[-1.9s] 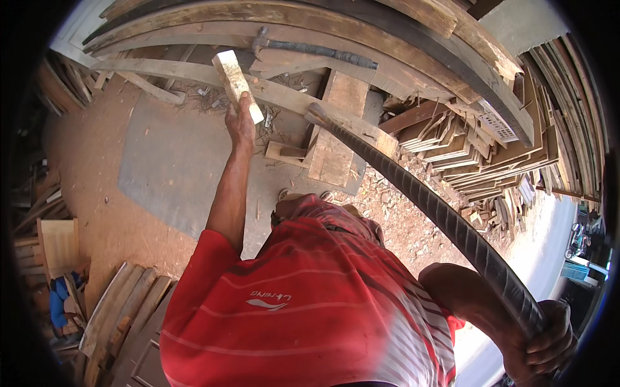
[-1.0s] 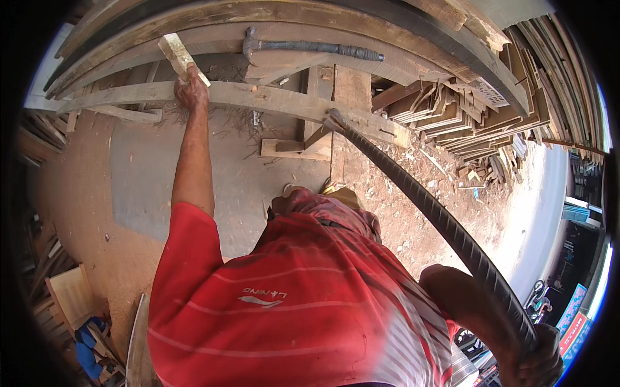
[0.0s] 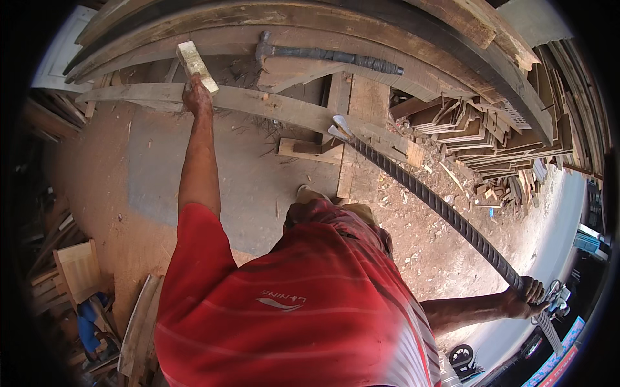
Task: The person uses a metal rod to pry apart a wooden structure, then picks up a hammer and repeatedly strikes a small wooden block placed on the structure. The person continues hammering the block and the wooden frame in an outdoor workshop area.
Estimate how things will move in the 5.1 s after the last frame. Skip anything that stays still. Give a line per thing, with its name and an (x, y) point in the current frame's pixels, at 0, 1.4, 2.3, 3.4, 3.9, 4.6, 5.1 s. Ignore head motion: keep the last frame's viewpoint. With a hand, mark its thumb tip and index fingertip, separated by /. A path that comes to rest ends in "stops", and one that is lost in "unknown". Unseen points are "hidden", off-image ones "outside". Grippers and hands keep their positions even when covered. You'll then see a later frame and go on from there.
ribbed steel crowbar: (457, 221) (472, 203) (333, 150) (463, 206) (476, 209) (490, 213) (470, 230)
small pale wooden block: (197, 67) (204, 60) (218, 125) (195, 139) (355, 166) (347, 153) (347, 154)
long wooden plank with nails: (247, 100) (266, 102) (234, 99) stops
left hand: (196, 74)/(197, 83) (218, 69)/(208, 75) (205, 109)/(214, 107) (209, 138)/(200, 136) (363, 203)/(347, 181) (341, 170)/(339, 163) (338, 176)/(331, 167)
right hand: (547, 303)/(536, 300) (558, 274)/(554, 267) unknown

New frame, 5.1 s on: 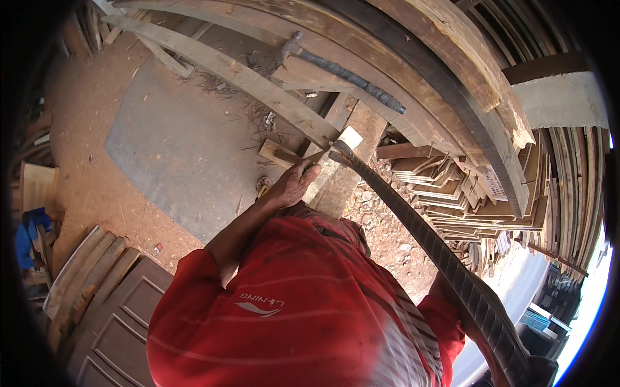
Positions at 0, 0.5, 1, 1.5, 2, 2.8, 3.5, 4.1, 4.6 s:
ribbed steel crowbar: (436, 248) (431, 255) (430, 240) (452, 233) (447, 229) (431, 220) (433, 218) (441, 220) (428, 221)
long wooden plank with nails: (248, 79) (248, 79) (248, 79) (267, 73) (265, 70) (261, 73) (257, 79) (261, 80) (263, 79)
left hand: (323, 167)/(316, 162) (323, 167)/(320, 161) (325, 164)/(319, 164) (268, 58)/(232, 66) (269, 49)/(230, 53) (262, 50)/(223, 50) (259, 55)/(221, 58) (254, 54)/(217, 59) (260, 56)/(221, 59)

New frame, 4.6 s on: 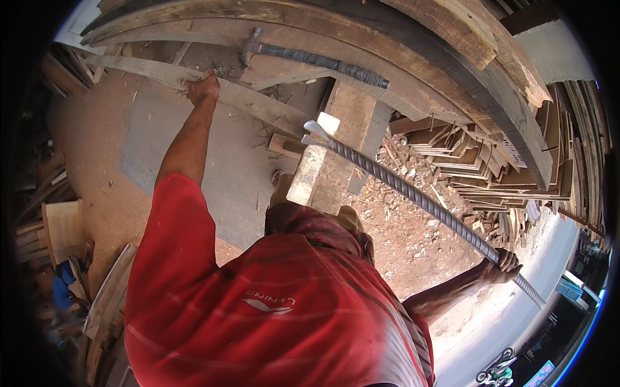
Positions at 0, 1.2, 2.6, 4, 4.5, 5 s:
ribbed steel crowbar: (431, 206) (413, 231) (418, 221) (363, 209) (360, 230) (340, 235)
small pale wooden block: (314, 159) (324, 160) (313, 145) (304, 155) (265, 141) (201, 154)
left hand: (212, 70)/(179, 85) (337, 224)/(308, 195) (309, 188)/(293, 161) (307, 195)/(297, 176) (280, 192)/(270, 172) (203, 161)/(205, 167)
right hand: (522, 265)/(510, 271) (478, 288)/(501, 277) (449, 259)/(460, 261) (380, 244)/(384, 244) (384, 254)/(389, 254) (355, 266)/(360, 266)

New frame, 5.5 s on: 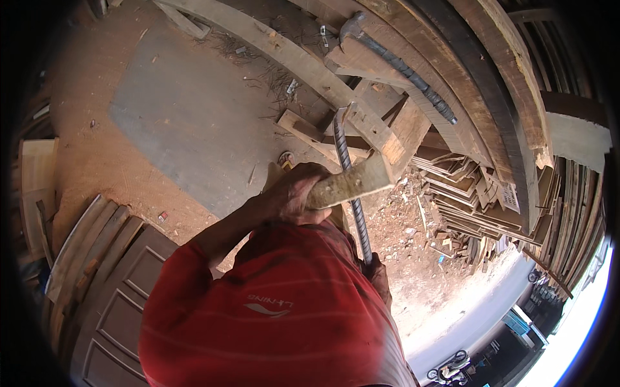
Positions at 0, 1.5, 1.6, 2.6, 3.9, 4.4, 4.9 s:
ribbed steel crowbar: (358, 215) (448, 315) (447, 314) (438, 276) (456, 217) (470, 211) (461, 231)
small pale wooden block: (351, 183) (463, 307) (461, 303) (324, 30) (332, 43) (328, 43) (325, 47)
long wooden plank with nails: (295, 58) (295, 58) (295, 58) (295, 58) (280, 42) (276, 38) (274, 46)
left hand: (323, 210)/(332, 181) (425, 312)/(447, 295) (424, 310)/(446, 292) (331, 68)/(334, 46) (329, 74)/(328, 52) (322, 71)/(323, 49) (322, 78)/(321, 56)
right hand: (360, 261)/(367, 263) outside/(477, 385) outside/(476, 386) outside (526, 285)/(513, 286) (535, 264)/(522, 269) (525, 306)/(512, 306)

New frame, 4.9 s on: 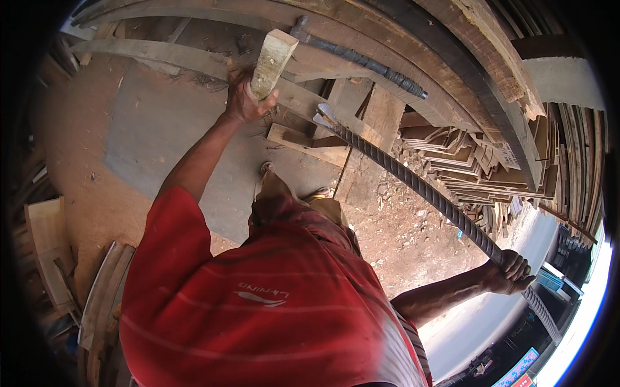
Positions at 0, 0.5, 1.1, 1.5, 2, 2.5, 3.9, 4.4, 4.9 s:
ribbed steel crowbar: (449, 209) (457, 206) (451, 194) (458, 197) (441, 189) (457, 193) (449, 191) (439, 193) (409, 182)
small pale wooden block: (272, 64) (281, 63) (287, 60) (290, 58) stops
left hand: (276, 94)/(271, 73) (283, 94)/(276, 75) (291, 91)/(283, 73) (290, 90)/(285, 69) (292, 87)/(285, 70) (298, 87)/(287, 73) (298, 82)/(286, 74) (298, 82)/(285, 73) (301, 80)/(288, 67)
right hand: (531, 275)/(518, 278) (536, 272)/(527, 269) (530, 250)/(522, 248) (532, 248)/(523, 248) (512, 239)/(503, 242) (527, 244)/(520, 241) (515, 234)/(508, 234) (510, 239)/(503, 239) (475, 217)/(468, 221)

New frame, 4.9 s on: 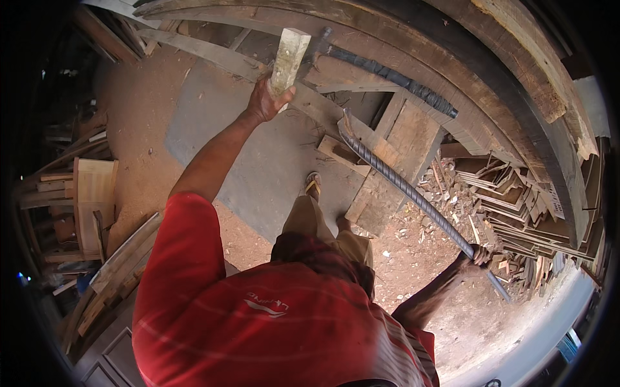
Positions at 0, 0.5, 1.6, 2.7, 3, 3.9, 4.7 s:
ribbed steel crowbar: (426, 206) (414, 206) (320, 243) (280, 261) (266, 259) (322, 216) (373, 223)
small pale wooden block: (288, 64) (284, 60) (218, 114) (200, 123) (214, 95) (251, 58) (259, 62)
long wooden plank with nails: (263, 74) (257, 71) (236, 74) (236, 74) (236, 74) (235, 66) (236, 68)
left hand: (295, 87)/(288, 75) (290, 87)/(284, 74) (221, 128)/(235, 118) (200, 127)/(218, 124) (222, 111)/(229, 104) (256, 81)/(257, 60) (262, 86)/(262, 65)
right hand: (494, 260)/(485, 263) (478, 278)/(465, 277) outside outside unknown

